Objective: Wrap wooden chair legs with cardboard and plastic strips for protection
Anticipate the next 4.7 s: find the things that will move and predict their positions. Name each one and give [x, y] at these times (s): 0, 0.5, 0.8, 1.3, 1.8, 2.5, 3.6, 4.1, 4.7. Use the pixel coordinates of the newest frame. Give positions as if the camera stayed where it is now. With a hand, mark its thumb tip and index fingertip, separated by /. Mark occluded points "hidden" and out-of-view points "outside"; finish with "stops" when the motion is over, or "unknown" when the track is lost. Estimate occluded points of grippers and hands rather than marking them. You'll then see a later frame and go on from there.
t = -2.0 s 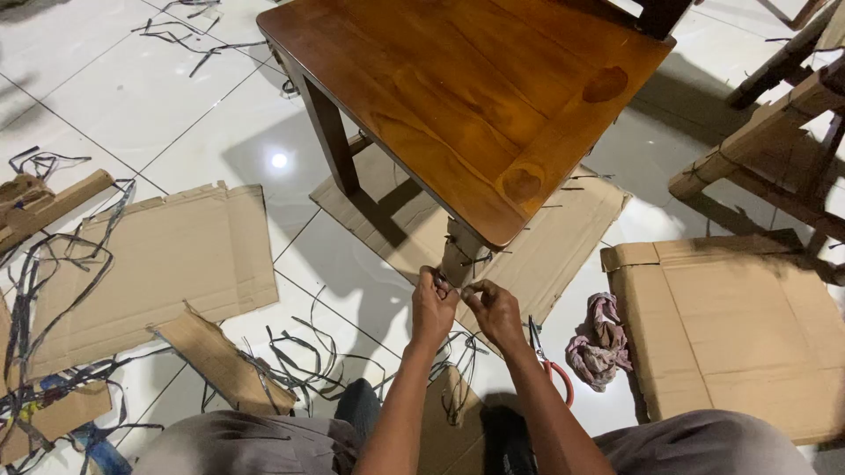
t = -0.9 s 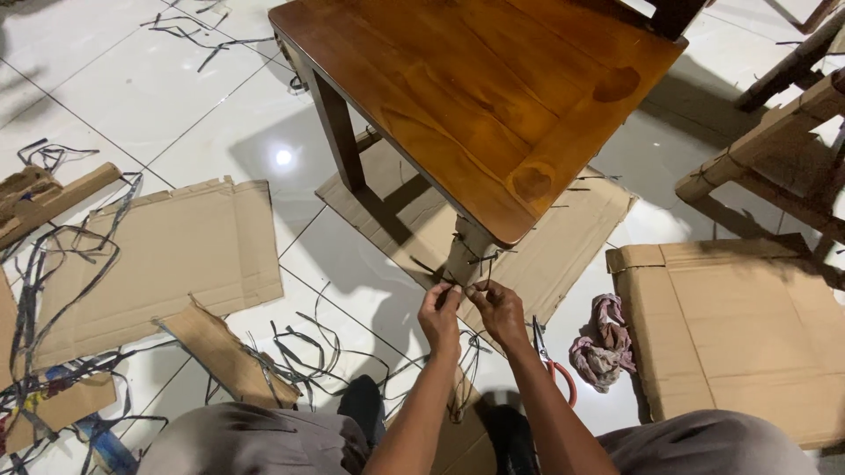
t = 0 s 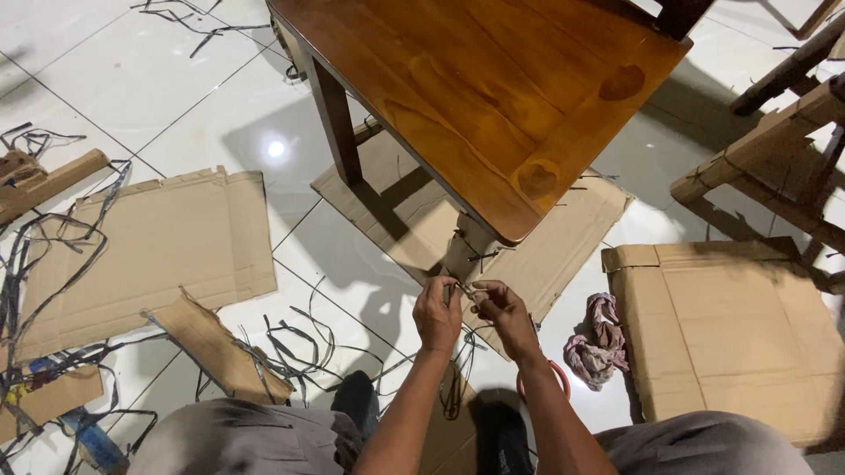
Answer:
left hand: [455, 289]/[455, 283] [454, 286]/[456, 285] [455, 288]/[457, 287] [452, 286]/[457, 285] [453, 286]/[456, 285] [456, 290]/[461, 288] [459, 296]/[461, 297] [439, 284]/[444, 285] [450, 282]/[447, 280]
right hand: [478, 302]/[476, 285] [469, 300]/[466, 298] [463, 296]/[465, 295] [477, 302]/[478, 295] [474, 298]/[472, 295] [467, 299]/[463, 297] [467, 299]/[465, 297] [480, 294]/[481, 290] [489, 301]/[491, 304]

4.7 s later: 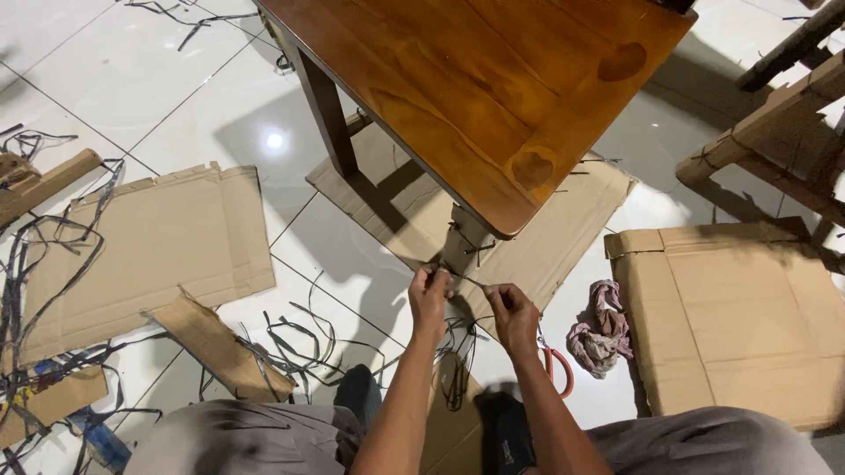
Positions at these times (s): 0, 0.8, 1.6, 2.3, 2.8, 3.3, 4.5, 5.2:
black plastic strip: [463, 343] [463, 343] [463, 343] [458, 324] [461, 319] [472, 312] [266, 301] [177, 239]
left hand: [447, 273]/[443, 271] [445, 264]/[443, 264] [460, 282]/[436, 260] [435, 318]/[425, 306] [428, 335]/[423, 328] [438, 344]/[433, 337] [162, 279]/[169, 288] [187, 233]/[184, 224]
right hand: [486, 291]/[489, 294] [494, 291]/[496, 303] [503, 327]/[504, 334] [472, 347]/[477, 349] [525, 307]/[527, 309] [563, 297]/[559, 302] [491, 341]/[495, 354] [435, 342]/[438, 341]

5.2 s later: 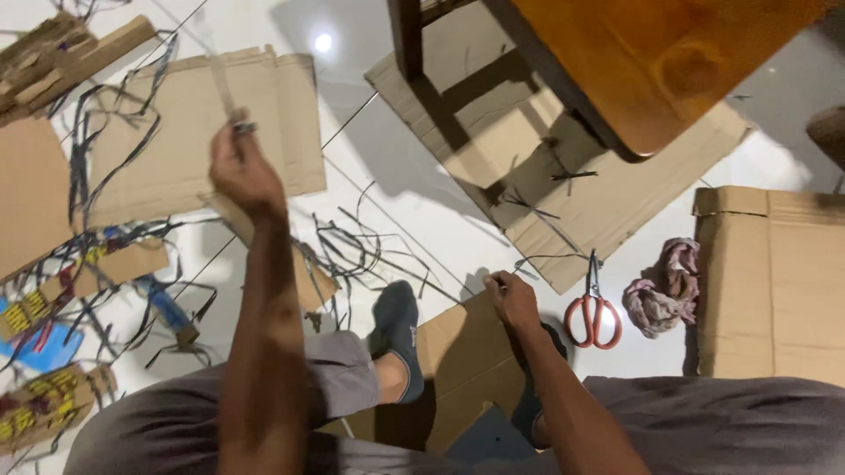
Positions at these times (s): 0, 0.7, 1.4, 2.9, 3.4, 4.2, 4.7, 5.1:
black plastic strip: [240, 124] [277, 178] [381, 260] [413, 241] [443, 239] [504, 230] [525, 232] [525, 234]
left hand: [247, 124]/[245, 113] [285, 187]/[290, 175] [378, 268]/[384, 264] [388, 219]/[385, 223] [435, 233]/[429, 232] [510, 240]/[505, 235] [515, 221]/[513, 222] [513, 219]/[514, 214]
right hand: [487, 281]/[489, 281] [404, 274]/[404, 267] [395, 226]/[385, 229] [435, 246]/[436, 242] [461, 239]/[452, 222] [505, 237]/[499, 249] [533, 242]/[534, 244] [529, 249]/[530, 253]

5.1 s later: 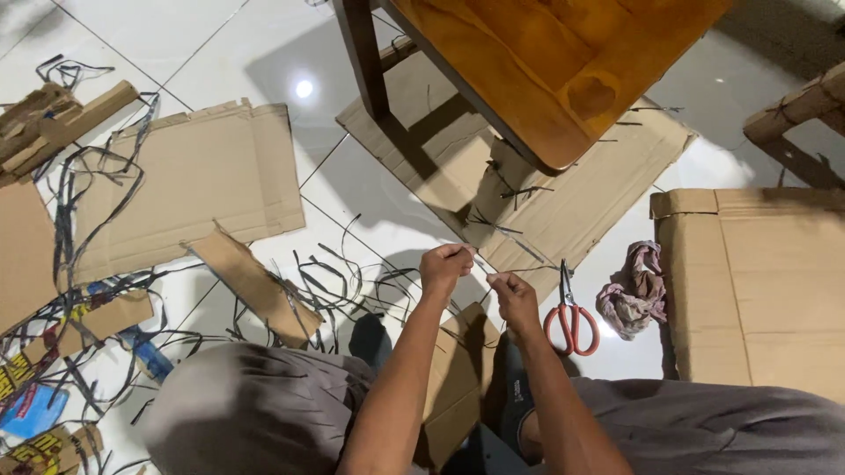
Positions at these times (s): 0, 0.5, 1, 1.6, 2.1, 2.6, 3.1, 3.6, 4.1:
black plastic strip: [483, 265] [515, 244] [522, 258] [476, 256] [478, 258] [477, 255] [475, 252] [474, 264] [481, 264]
left hand: [469, 253]/[470, 247] [463, 200]/[464, 193] [487, 222]/[484, 217] [443, 234]/[444, 238] [479, 251]/[476, 255] [475, 252]/[475, 251] [474, 255]/[475, 255] [479, 271]/[471, 262] [475, 257]/[475, 261]
right hand: [489, 279]/[490, 283] [522, 225]/[522, 233] [504, 214]/[503, 218] [515, 247]/[510, 239] [483, 272]/[479, 273] [474, 303]/[468, 299] [482, 249]/[482, 253] [475, 252]/[477, 254] [481, 270]/[480, 275]

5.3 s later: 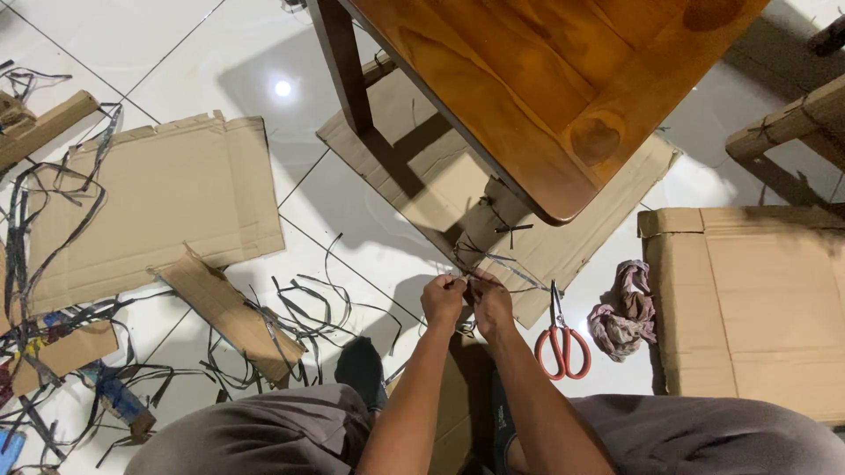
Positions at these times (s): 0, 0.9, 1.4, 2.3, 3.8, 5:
right hand: [473, 278]/[473, 269] [473, 270]/[479, 264] [479, 289]/[478, 263] [474, 272]/[474, 268] [461, 279]/[473, 270] [483, 272]/[489, 276]

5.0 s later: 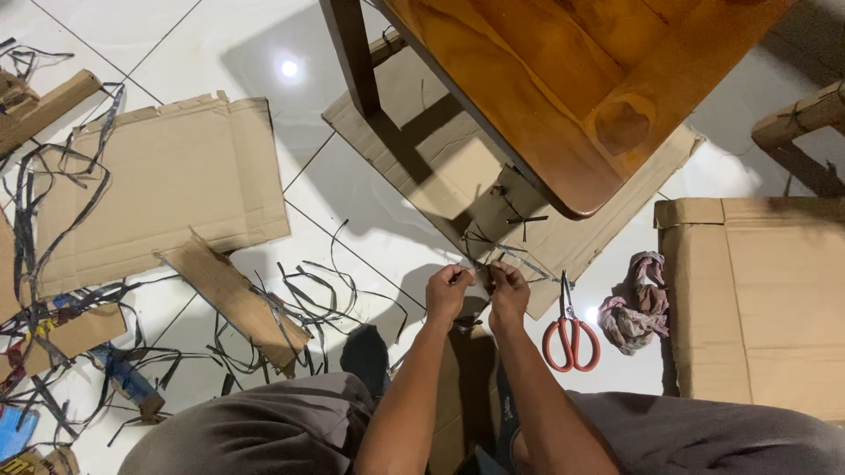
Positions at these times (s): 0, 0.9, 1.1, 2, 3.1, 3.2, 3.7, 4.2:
left hand: [470, 271]/[472, 276] [471, 272]/[468, 269] [470, 269]/[466, 266] [468, 271]/[467, 276] [453, 267]/[451, 275] [463, 269]/[461, 276] [472, 268]/[470, 274] [461, 253]/[460, 261]
right hand: [491, 264]/[496, 268] [500, 269]/[502, 265] [520, 269]/[526, 273] [485, 271]/[478, 277] [483, 268]/[478, 255] [478, 267]/[471, 260] stops

